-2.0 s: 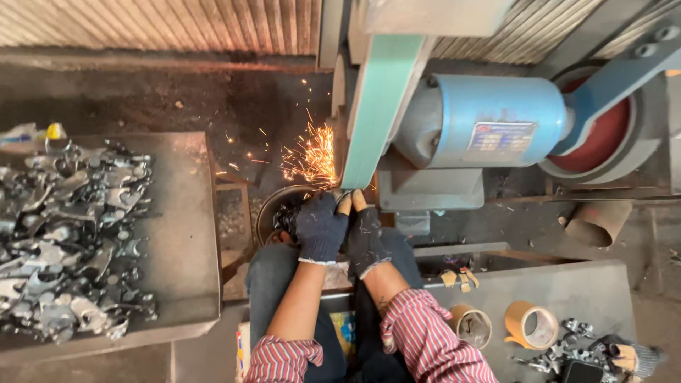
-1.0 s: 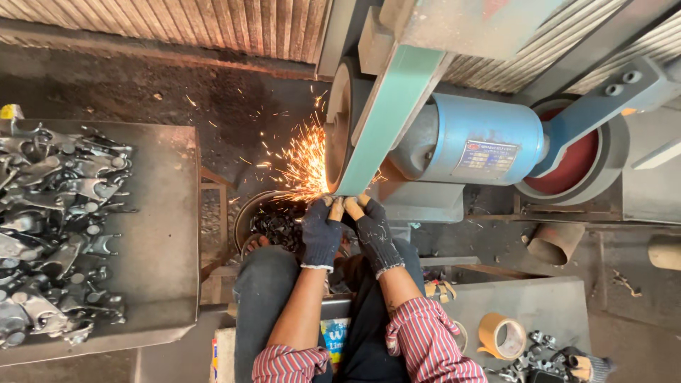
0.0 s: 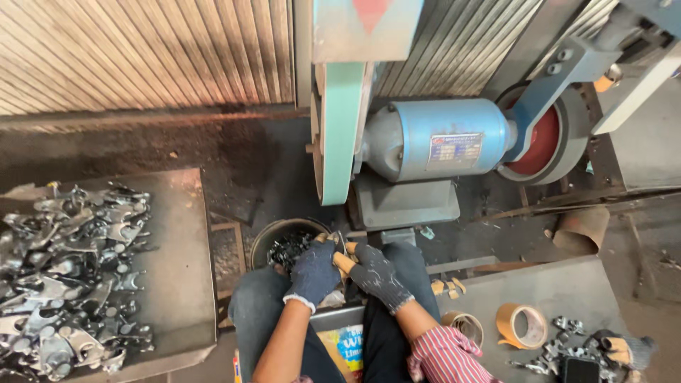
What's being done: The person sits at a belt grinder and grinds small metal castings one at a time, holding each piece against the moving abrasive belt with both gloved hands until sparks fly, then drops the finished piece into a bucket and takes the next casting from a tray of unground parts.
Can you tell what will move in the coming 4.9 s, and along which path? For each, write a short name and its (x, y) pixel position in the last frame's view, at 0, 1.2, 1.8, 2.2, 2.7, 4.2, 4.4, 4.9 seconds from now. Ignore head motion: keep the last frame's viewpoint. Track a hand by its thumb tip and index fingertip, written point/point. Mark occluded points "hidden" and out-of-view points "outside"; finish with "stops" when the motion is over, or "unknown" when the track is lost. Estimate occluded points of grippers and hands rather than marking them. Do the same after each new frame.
small forked metal casting: (340, 244) (338, 242) (338, 218) (339, 233) (336, 233) hidden hidden hidden
small forked metal casting: hidden hidden hidden hidden hidden hidden (98, 344) (272, 286)
left hand: (340, 262)/(334, 238) (342, 272)/(329, 238) (337, 220)/(346, 215) (341, 239)/(342, 225) (342, 256)/(345, 235) (120, 358)/(85, 347) (139, 346)/(102, 351) (268, 297)/(257, 288)
right hand: (339, 258)/(342, 252) (337, 260)/(330, 247) (330, 233)/(325, 213) (337, 225)/(327, 226) (348, 238)/(334, 242) (324, 248)/(323, 235) (306, 281)/(306, 259) (302, 290)/(295, 269)

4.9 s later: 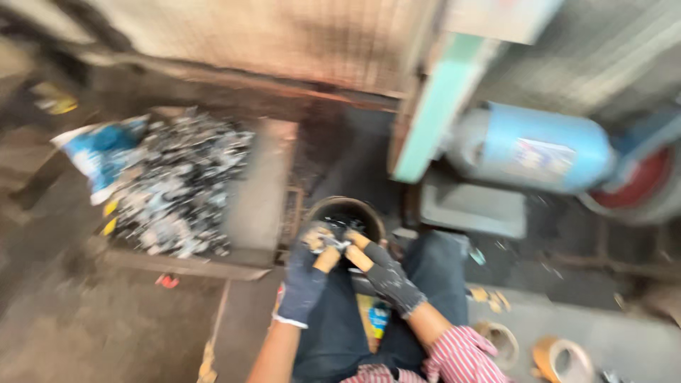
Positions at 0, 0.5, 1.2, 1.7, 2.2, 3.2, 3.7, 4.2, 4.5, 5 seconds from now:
small forked metal casting: (331, 243) (396, 199) (407, 200) (421, 204) (399, 202) (408, 202) (402, 199) (418, 202) (417, 202) (406, 221)
left hand: (326, 248)/(320, 238) (393, 214)/(387, 209) (405, 200)/(404, 197) (422, 209)/(422, 206) (394, 216)/(393, 207) (398, 209)/(409, 211) (395, 201)/(395, 199) (414, 204)/(411, 205) (415, 208)/(413, 206) (404, 241)/(403, 219)
right hand: (354, 255)/(352, 237) (390, 203)/(383, 199) (414, 203)/(409, 201) (432, 209)/(427, 202) (399, 206)/(396, 203) (401, 204)/(402, 205) (405, 203)/(398, 203) (424, 204)/(416, 204) (424, 210)/(416, 208) (402, 234)/(400, 211)

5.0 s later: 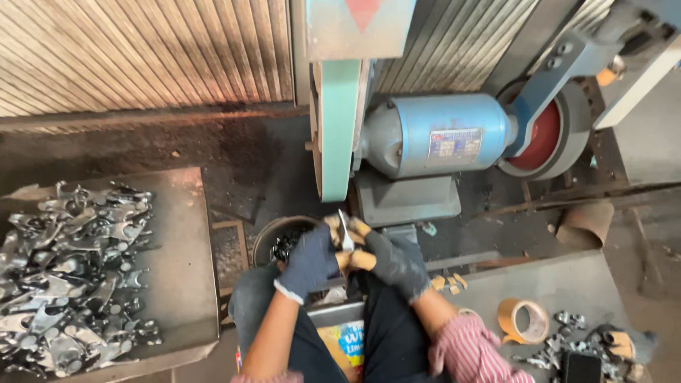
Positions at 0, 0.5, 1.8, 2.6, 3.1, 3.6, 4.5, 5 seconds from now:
small forked metal casting: (346, 234) (338, 227) (333, 218) (337, 222) (346, 211) (357, 202) hidden hidden
small forked metal casting: hidden hidden hidden hidden hidden hidden (288, 268) (326, 236)
left hand: (351, 254)/(343, 231) (340, 238)/(343, 222) (336, 223)/(342, 217) (341, 239)/(337, 224) (340, 217)/(338, 215) (360, 216)/(354, 207) (271, 295)/(265, 288) (332, 250)/(325, 241)
right hand: (345, 252)/(336, 228) (332, 228)/(326, 225) (325, 232)/(326, 222) (344, 228)/(336, 229) (349, 215)/(343, 219) (363, 201)/(352, 200) (312, 270)/(307, 250) (338, 232)/(326, 240)

